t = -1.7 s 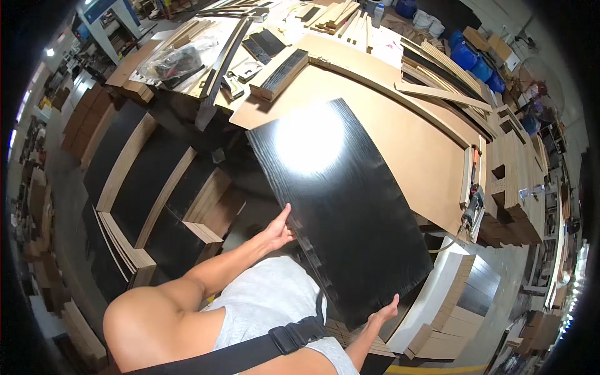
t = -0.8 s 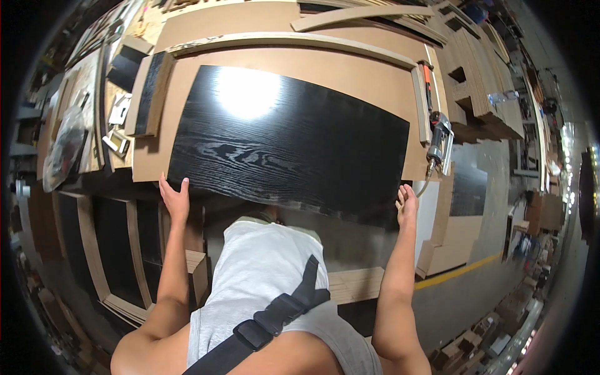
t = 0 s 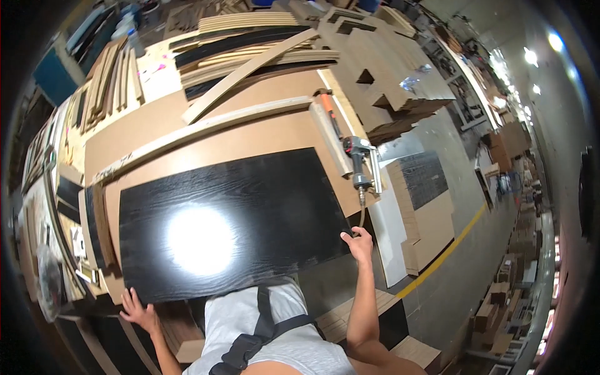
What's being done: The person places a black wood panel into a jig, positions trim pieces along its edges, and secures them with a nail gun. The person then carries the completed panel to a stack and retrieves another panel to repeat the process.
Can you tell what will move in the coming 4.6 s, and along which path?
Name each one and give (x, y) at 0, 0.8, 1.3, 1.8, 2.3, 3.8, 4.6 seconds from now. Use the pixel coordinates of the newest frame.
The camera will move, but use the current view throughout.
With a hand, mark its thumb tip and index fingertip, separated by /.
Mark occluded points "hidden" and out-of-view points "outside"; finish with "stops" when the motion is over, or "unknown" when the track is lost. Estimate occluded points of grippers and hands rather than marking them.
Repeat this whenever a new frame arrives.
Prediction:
large black wood panel: (232, 225) (278, 215) (222, 171) (226, 199) (228, 190) (225, 189) (234, 192)
left hand: (145, 303)/(130, 289) (70, 273)/(60, 271) (92, 194)/(99, 195) (137, 227)/(125, 230) (156, 229)/(141, 228) (150, 221)/(156, 219) (164, 212)/(147, 216)
right hand: (345, 234)/(357, 230) (400, 156)/(398, 184) (335, 125)/(337, 129) (327, 152)/(331, 157) (325, 202)/(338, 204) (339, 189)/(340, 197) (333, 208)/(327, 211)

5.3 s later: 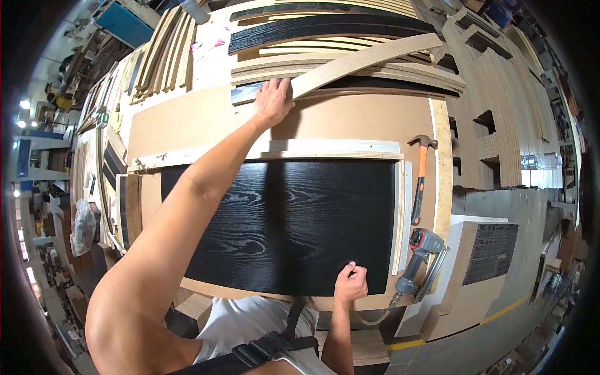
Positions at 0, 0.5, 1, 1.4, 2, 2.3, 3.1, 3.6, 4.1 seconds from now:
long black trim strip: (356, 62) (263, 145) (250, 233) (259, 208) (268, 178) (269, 169) stops
gray and red nail gun: (421, 260) (421, 260) (421, 260) (421, 260) (421, 260) (421, 260) (423, 257) (416, 224) (398, 200)
left hand: (292, 103)/(288, 80) (211, 177)/(208, 161) (207, 235)/(206, 233) (221, 202)/(216, 188) (303, 198)/(307, 180) (301, 183)/(305, 164) (332, 182)/(337, 164) stops
right hand: (354, 262)/(353, 271) (357, 256)/(358, 266) (360, 256)/(363, 259) (361, 263)/(364, 262) (365, 264)/(366, 265) (394, 266)/(392, 264) (416, 266)/(440, 254) (410, 242)/(415, 221) (396, 218)/(396, 198)

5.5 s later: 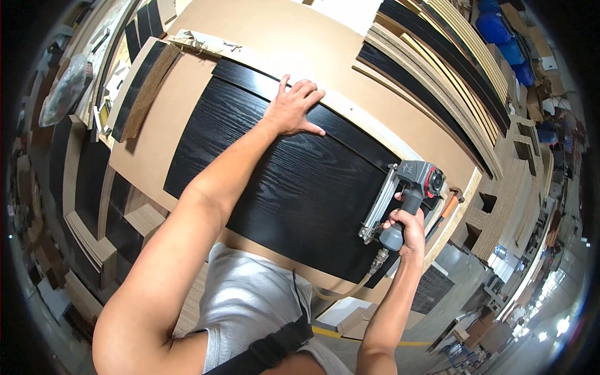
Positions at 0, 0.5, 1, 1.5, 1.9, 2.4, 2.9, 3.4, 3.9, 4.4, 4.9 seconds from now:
long black trim strip: (323, 118) (322, 118) (309, 111) (318, 111) (326, 109) (336, 115) (344, 121) stops
gray and red nail gun: (406, 197) (363, 166) (354, 162) (300, 123) (273, 106) (245, 85) (269, 188) (272, 243) (305, 275) (349, 306) (383, 310)
short black trim strip: (137, 88) (137, 88) (137, 88) (137, 88) (137, 88) (137, 88) (137, 88) (146, 85) (187, 130) (353, 216) (399, 245)
short black trim strip: hidden hidden hidden hidden hidden hidden hidden hidden (187, 137) (212, 153) (212, 153)
left hand: (324, 133)/(323, 91) (328, 138)/(328, 97) (248, 81)/(232, 64) (234, 79)/(231, 74) (231, 78)/(233, 75) unknown
right hand: (396, 212)/(397, 196) (352, 186)/(354, 166) (339, 180)/(347, 161) (285, 143)/(293, 125) (258, 125)/(267, 108) (230, 109)/(238, 95) (254, 215)/(260, 198) (254, 264)/(261, 251) (286, 288)/(295, 281) (334, 312)/(343, 305) (371, 315)/(379, 304)

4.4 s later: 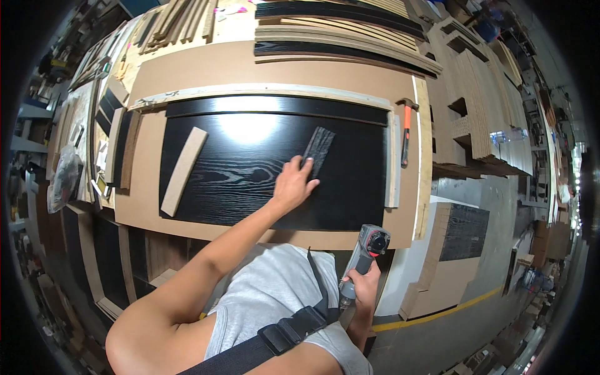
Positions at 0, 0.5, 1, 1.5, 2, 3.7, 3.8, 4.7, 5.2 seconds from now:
gray and red nail gun: (365, 258) (404, 246) (416, 181) (403, 143) (405, 174) (393, 238) (393, 238) (283, 228) (238, 213)
short black trim strip: (310, 163) (378, 175) (378, 171) (380, 171) (379, 170) (380, 171) (380, 171) (389, 163) (389, 163)
short black trim strip: (184, 171) (184, 171) (184, 171) (184, 171) (184, 171) (184, 171) (184, 171) (176, 160) (171, 165)
left hand: (315, 182)/(310, 159) (372, 194)/(378, 163) (372, 191)/(379, 159) (375, 192)/(379, 161) (375, 190)/(373, 150) (375, 187)/(376, 150) (375, 186)/(375, 150) (180, 152)/(180, 149) (177, 141)/(174, 134)
right hand: (351, 271)/(357, 259) (392, 257)/(396, 242) (412, 197)/(408, 180) (398, 156)/(393, 145) (401, 188)/(395, 175) (384, 256)/(383, 236) (384, 256)/(383, 236) (277, 252)/(279, 241) (234, 241)/(236, 225)

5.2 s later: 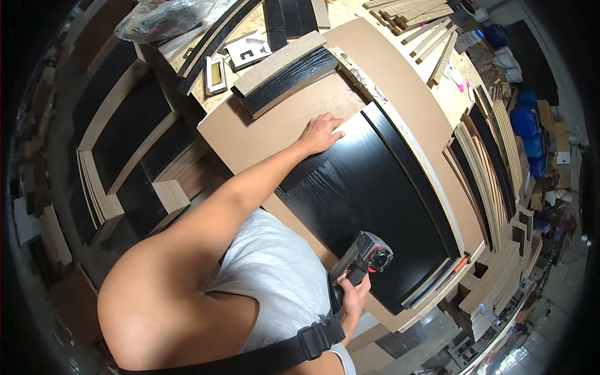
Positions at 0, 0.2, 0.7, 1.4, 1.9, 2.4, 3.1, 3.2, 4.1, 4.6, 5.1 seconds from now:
gray and red nail gun: (361, 262) (364, 256) (381, 224) (381, 162) (382, 161) (382, 159) (385, 145) (385, 145) (363, 213) (358, 199) (350, 182)
short black trim strip: (321, 150) (326, 150) (333, 151) (334, 149) (334, 149) (334, 150) (335, 150) (335, 150) (329, 153) stops
left hand: (342, 133)/(341, 122) (351, 130)/(351, 120) (354, 131)/(355, 124) stops
right hand: (341, 278)/(350, 267) (344, 273)/(352, 262) (367, 243)/(375, 223) (375, 177)/(376, 163) (374, 175)/(376, 161) (374, 174)/(376, 161) (378, 160)/(379, 148) (378, 158)/(379, 147) (349, 235)/(354, 215) (346, 220)/(349, 199) (343, 201)/(344, 182)

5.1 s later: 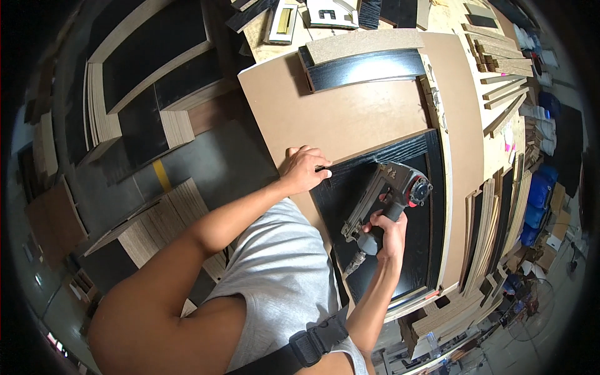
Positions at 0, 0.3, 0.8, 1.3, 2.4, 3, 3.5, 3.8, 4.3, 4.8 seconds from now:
gray and red nail gun: (388, 202) (388, 204) (356, 215) (357, 222) (378, 325) (382, 313) (386, 314) (384, 310) (391, 312) (391, 312)
short black trim strip: (375, 159) (375, 158) (373, 158) (375, 159) (377, 137) stops
long black trim strip: (471, 236) (471, 236) (471, 236) (471, 236) (471, 236) (466, 237) (461, 242) (434, 257) (360, 286) (340, 245)
left hand: (327, 175)/(327, 166) (329, 174)/(328, 166) (331, 173)/(331, 164) (330, 170)/(329, 163) (376, 185)/(376, 168) (460, 226)/(476, 214) (454, 231)/(466, 221) (424, 246)/(439, 234) (338, 270)/(359, 259) (315, 225)/(341, 213)
right hand: (376, 219)/(381, 198) (371, 223)/(376, 205) (339, 239)/(344, 219) (341, 245)/(345, 232) (369, 325)/(375, 324) (376, 309)/(380, 315) (381, 311)/(382, 315) (379, 312)/(380, 317) (379, 340)/(376, 331) (365, 319)/(367, 316)

